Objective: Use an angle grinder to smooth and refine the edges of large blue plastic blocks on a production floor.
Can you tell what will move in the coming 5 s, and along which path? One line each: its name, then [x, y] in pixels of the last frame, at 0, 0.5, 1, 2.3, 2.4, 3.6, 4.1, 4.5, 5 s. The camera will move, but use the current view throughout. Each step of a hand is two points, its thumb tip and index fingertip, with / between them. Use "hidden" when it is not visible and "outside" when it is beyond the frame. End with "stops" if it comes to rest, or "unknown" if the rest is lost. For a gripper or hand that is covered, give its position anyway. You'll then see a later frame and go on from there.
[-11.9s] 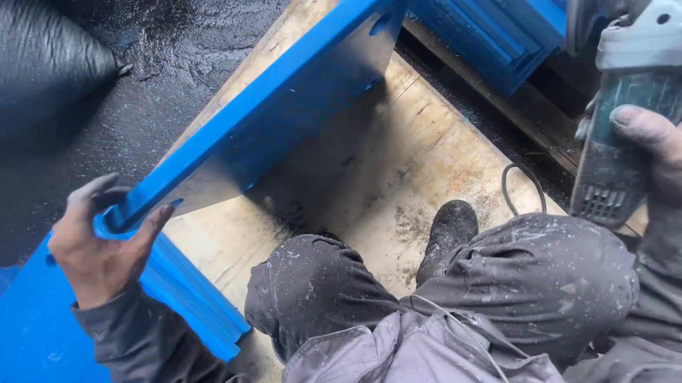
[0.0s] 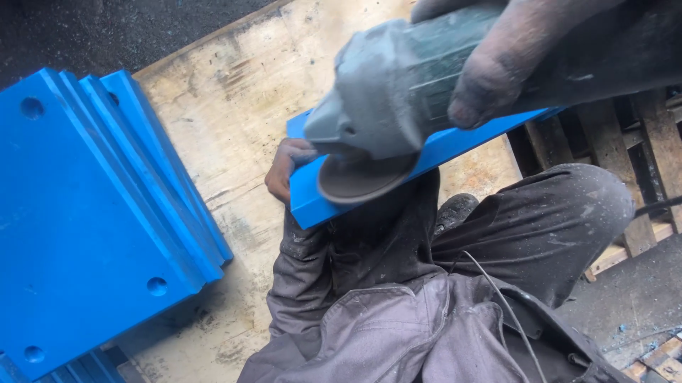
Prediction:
teal and grey angle grinder: hidden hidden outside outside [640, 2] [547, 149] [535, 170] [507, 167] [474, 165]
blue plastic block with corner holes: [410, 160] [453, 103] outside [410, 18] [408, 22] hidden hidden hidden [58, 297]
left hand: [324, 155]/[312, 151] [323, 143]/[316, 145] [322, 55]/[259, 27] [374, 50]/[333, 46] [375, 50]/[334, 46] unknown

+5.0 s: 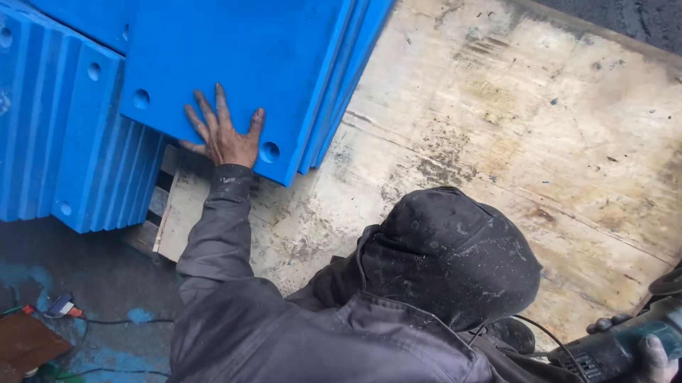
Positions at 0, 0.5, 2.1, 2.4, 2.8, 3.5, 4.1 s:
teal and grey angle grinder: [634, 343] [635, 329] outside outside outside outside outside
blue plastic block with corner holes: [234, 64] [227, 43] outside outside hidden hidden hidden
left hand: [263, 109]/[218, 85] [322, 66]/[304, 27] outside outside outside outside outside
right hand: [646, 345]/[635, 325] [632, 347]/[631, 321] outside outside outside outside outside

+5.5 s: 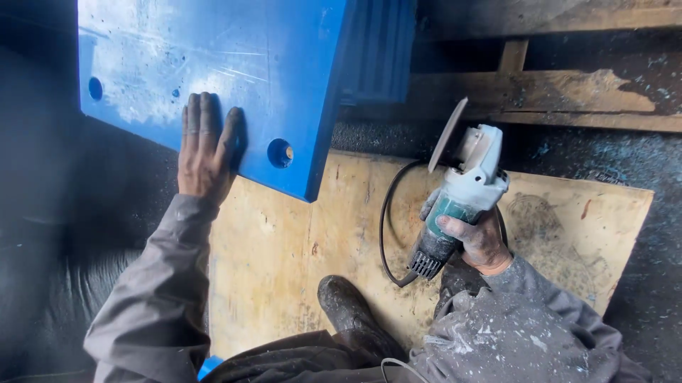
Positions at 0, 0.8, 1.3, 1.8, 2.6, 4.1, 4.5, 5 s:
teal and grey angle grinder: [460, 200] [462, 195] [403, 182] [436, 90] [448, 71] [387, 152] [410, 126] [382, 172]
blue plastic block with corner holes: [213, 64] [229, 92] [229, 98] stops
left hand: [241, 133]/[225, 102] [255, 148]/[247, 125] [396, 258]/[370, 192] [418, 169]/[404, 135] [462, 146]/[437, 104] [385, 224]/[376, 195] [403, 208]/[381, 168] [397, 206]/[372, 165]
right hand: [443, 224]/[436, 196] [443, 216]/[440, 186] [382, 219]/[389, 179] [402, 133]/[411, 90] [428, 112]/[450, 44] [359, 201]/[363, 159] [379, 183]/[384, 148] [369, 210]/[372, 157]

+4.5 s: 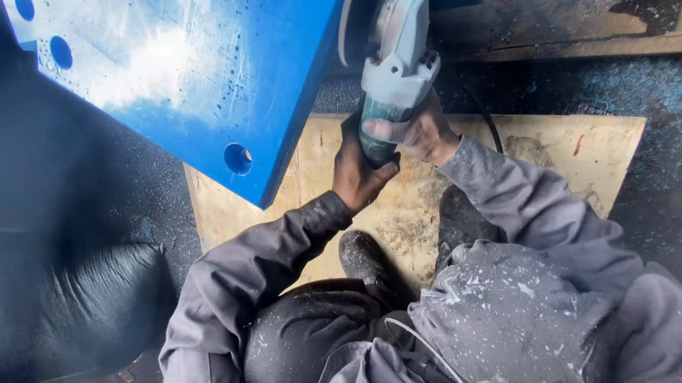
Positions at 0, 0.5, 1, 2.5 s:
teal and grey angle grinder: [394, 80] [370, 134] [344, 183] [444, 12]
left hand: [395, 170]/[367, 131] [388, 169]/[358, 128] [378, 227]/[341, 182] [447, 53]/outside
right hand: [368, 146]/[369, 108] [360, 177]/[357, 119] [353, 217]/[341, 162] [429, 7]/outside

